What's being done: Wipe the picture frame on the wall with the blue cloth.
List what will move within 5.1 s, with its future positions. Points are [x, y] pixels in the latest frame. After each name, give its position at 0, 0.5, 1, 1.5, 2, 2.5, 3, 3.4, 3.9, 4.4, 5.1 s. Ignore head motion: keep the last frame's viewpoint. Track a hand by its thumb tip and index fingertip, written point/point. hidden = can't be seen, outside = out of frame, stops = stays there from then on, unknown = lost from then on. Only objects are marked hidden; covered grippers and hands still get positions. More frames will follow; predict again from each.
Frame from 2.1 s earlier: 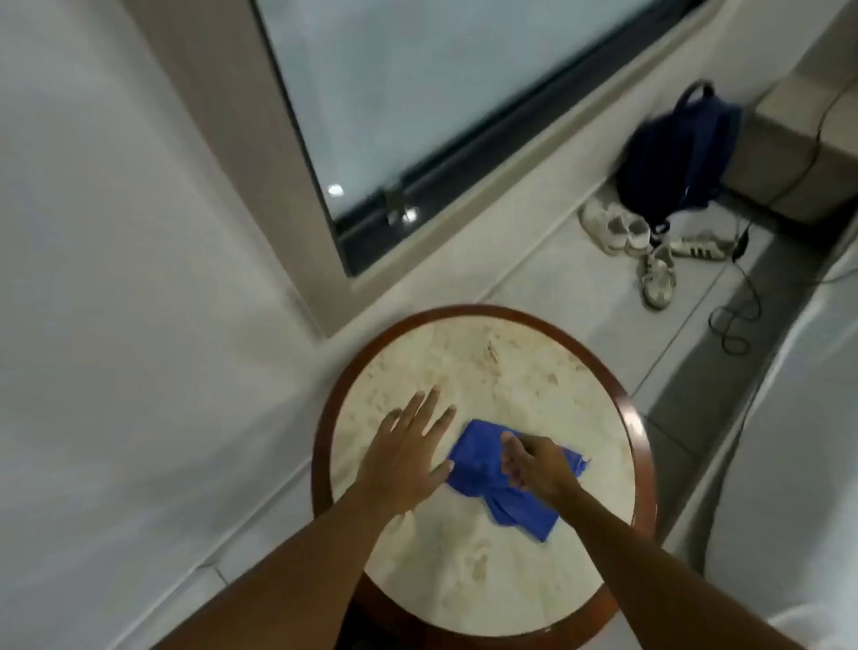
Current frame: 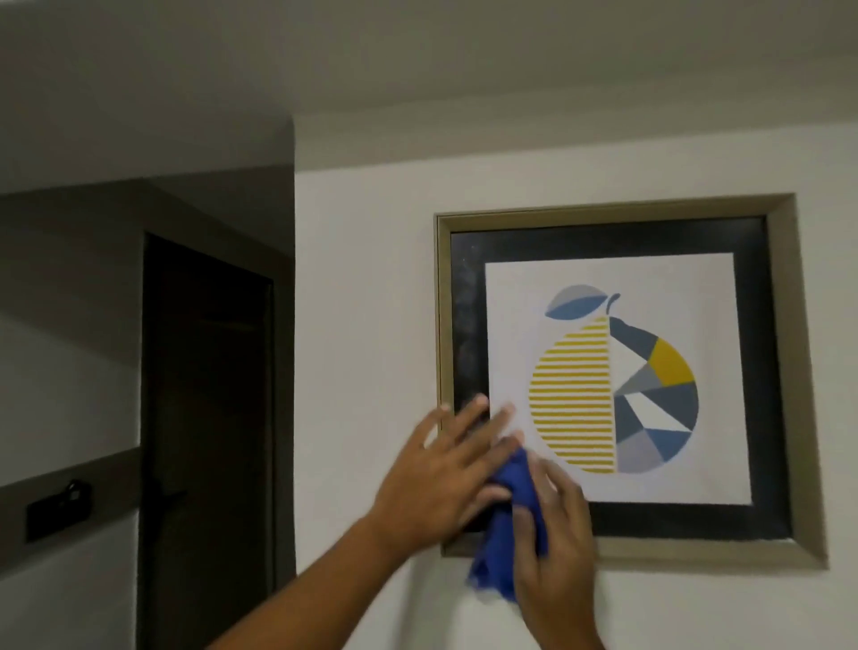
blue cloth: [507, 525] [478, 427] [469, 271] [476, 433] [475, 414] [471, 273] [469, 483] [470, 275] [471, 443] [471, 363] [469, 288]
left hand: [499, 462]/[500, 410] [463, 396]/[440, 346] [443, 406]/[430, 356] [446, 406]/[431, 355] [442, 404]/[429, 355] [441, 406]/[431, 356] [444, 406]/[431, 356] [439, 406]/[431, 357] [448, 411]/[432, 359] [445, 409]/[433, 358] [440, 411]/[431, 358]
right hand: [539, 452]/[552, 409] [465, 435]/[474, 395] [455, 294]/[463, 251] [467, 443]/[487, 406] [453, 449]/[469, 412] [457, 287]/[464, 246] [446, 501]/[436, 461] [458, 303]/[467, 261] [453, 448]/[452, 419] [485, 390]/[504, 358] [460, 293]/[465, 257]

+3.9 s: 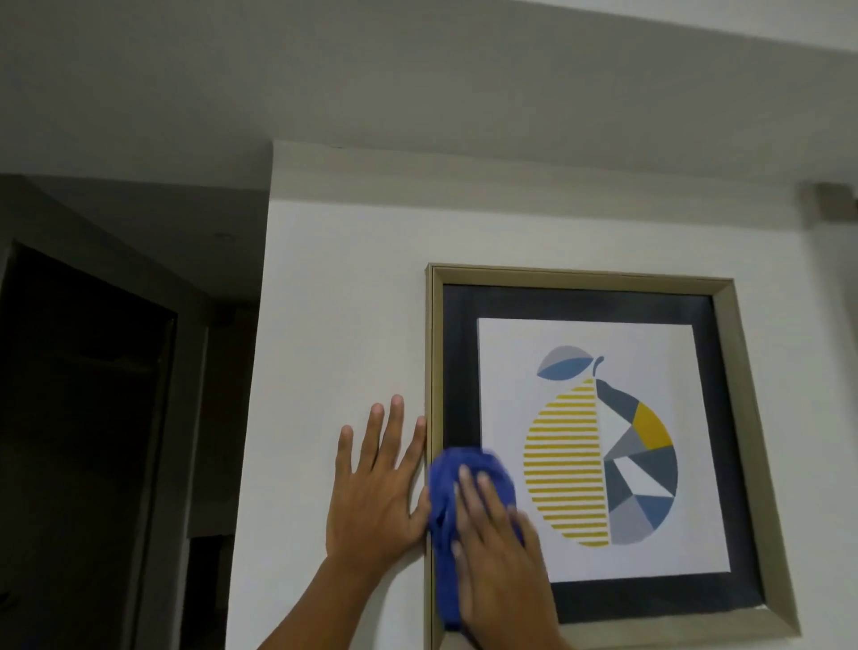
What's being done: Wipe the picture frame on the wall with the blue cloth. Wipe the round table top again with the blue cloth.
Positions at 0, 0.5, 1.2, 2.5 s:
blue cloth: [469, 520] [468, 426] [463, 343] hidden
left hand: [437, 480]/[417, 419] [434, 478]/[418, 418] [427, 481]/[417, 418] outside
right hand: [454, 528]/[441, 490] [485, 457]/[503, 420] [454, 347]/[459, 311] unknown

